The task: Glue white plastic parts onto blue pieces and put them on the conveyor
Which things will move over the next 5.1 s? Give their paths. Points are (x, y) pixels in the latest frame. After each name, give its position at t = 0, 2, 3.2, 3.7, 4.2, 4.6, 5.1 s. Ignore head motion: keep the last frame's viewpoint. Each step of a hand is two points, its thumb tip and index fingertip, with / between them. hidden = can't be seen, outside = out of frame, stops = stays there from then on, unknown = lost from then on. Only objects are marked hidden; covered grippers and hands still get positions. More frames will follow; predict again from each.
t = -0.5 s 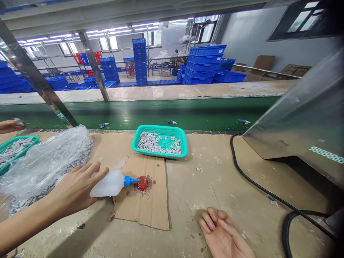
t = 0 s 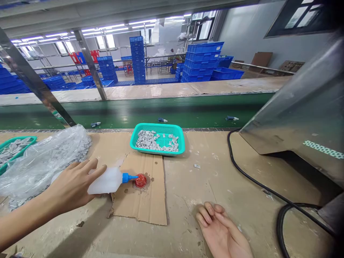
white glue bottle with blue nozzle: (107, 181) (44, 123) stops
blue piece with white tip: (162, 120) (162, 120) (102, 145) (99, 190) (112, 173) (100, 150) (106, 151)
small white plastic part: hidden hidden (150, 138) (123, 199) (133, 184) (140, 175) (139, 173)
left hand: (92, 183)/(104, 169) (53, 118)/(28, 116) (119, 147)/(122, 143) (125, 205)/(127, 203) (130, 184)/(130, 175) (114, 158)/(117, 153) (113, 153)/(120, 151)
right hand: (214, 210)/(218, 211) (157, 143)/(160, 146) (150, 141)/(150, 143) (129, 202)/(120, 201) (143, 181)/(134, 180) (146, 176)/(141, 177) (144, 174)/(140, 176)

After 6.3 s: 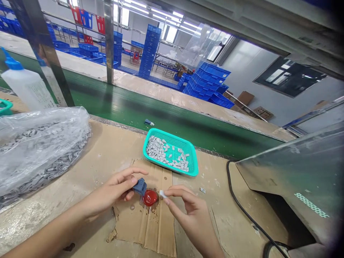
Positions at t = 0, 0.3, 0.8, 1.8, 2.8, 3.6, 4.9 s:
blue piece with white tip: (139, 186) (136, 192) (134, 193) (122, 116) stops
blue piece with white tip: (149, 123) (149, 123) (149, 123) (140, 120) outside (137, 170) (137, 171)
small white plastic part: (162, 194) (156, 194) (131, 191) hidden hidden hidden hidden
small white plastic part: hidden hidden hidden hidden outside (159, 198) (157, 198)
left hand: (139, 176)/(146, 177) (138, 175)/(135, 201) (133, 175)/(123, 199) (144, 123)/(140, 123) outside (139, 172)/(144, 169) (136, 162)/(142, 164)
right hand: (166, 197)/(163, 196) (159, 197)/(154, 193) (139, 195)/(129, 192) (177, 156)/(173, 159) outside (167, 202)/(161, 202) (165, 202)/(159, 200)

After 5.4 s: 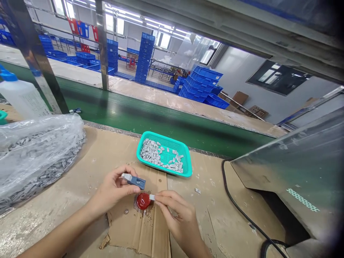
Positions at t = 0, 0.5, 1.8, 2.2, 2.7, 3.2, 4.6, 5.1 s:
blue piece with white tip: (134, 181) (138, 193) (113, 129) stops
small white plastic part: (152, 197) (145, 192) hidden hidden hidden hidden hidden hidden
small white plastic part: hidden hidden (179, 166) (159, 248) outside outside hidden hidden
left hand: (141, 187)/(133, 179) (148, 200)/(136, 196) (115, 152)/(113, 140) (98, 170)/(98, 162) (108, 171)/(107, 169) (129, 218)/(128, 209) unknown
right hand: (161, 200)/(155, 198) (152, 198)/(146, 195) (176, 164)/(175, 163) (163, 254)/(162, 242) outside outside unknown

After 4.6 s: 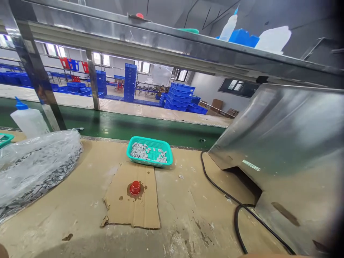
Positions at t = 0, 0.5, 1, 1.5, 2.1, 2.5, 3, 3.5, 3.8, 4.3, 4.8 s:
blue piece with white tip: (202, 140) (202, 140) (202, 140) (202, 140) (202, 140) (202, 140) (202, 140) (202, 140) (184, 139) (149, 135) (133, 154)
small white plastic part: hidden hidden (155, 164) (145, 165) (139, 178) (138, 178) (139, 176) (140, 177) (149, 176) (159, 163) (154, 134)

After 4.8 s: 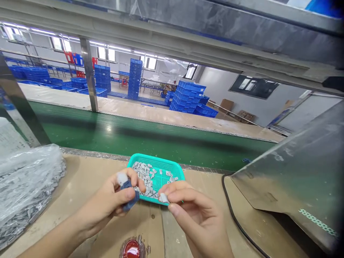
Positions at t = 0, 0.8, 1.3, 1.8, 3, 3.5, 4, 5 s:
blue piece with white tip: (127, 192) (147, 209) (140, 206) (133, 203) (119, 144) (110, 145) (104, 145) (89, 143)
small white plastic part: (163, 198) (158, 201) (150, 202) (140, 199) hidden hidden hidden hidden
left hand: (137, 190)/(136, 189) (152, 215)/(152, 214) (148, 207)/(151, 210) (142, 205)/(145, 189) (121, 148)/(122, 141) (115, 153)/(114, 145) (115, 153)/(116, 150) (117, 154)/(116, 149)
right hand: (169, 202)/(168, 203) (165, 205)/(159, 204) (157, 212)/(148, 209) (158, 214)/(149, 195) (165, 199)/(161, 192) (170, 195)/(159, 193) (166, 193)/(156, 188) (162, 189)/(157, 189)

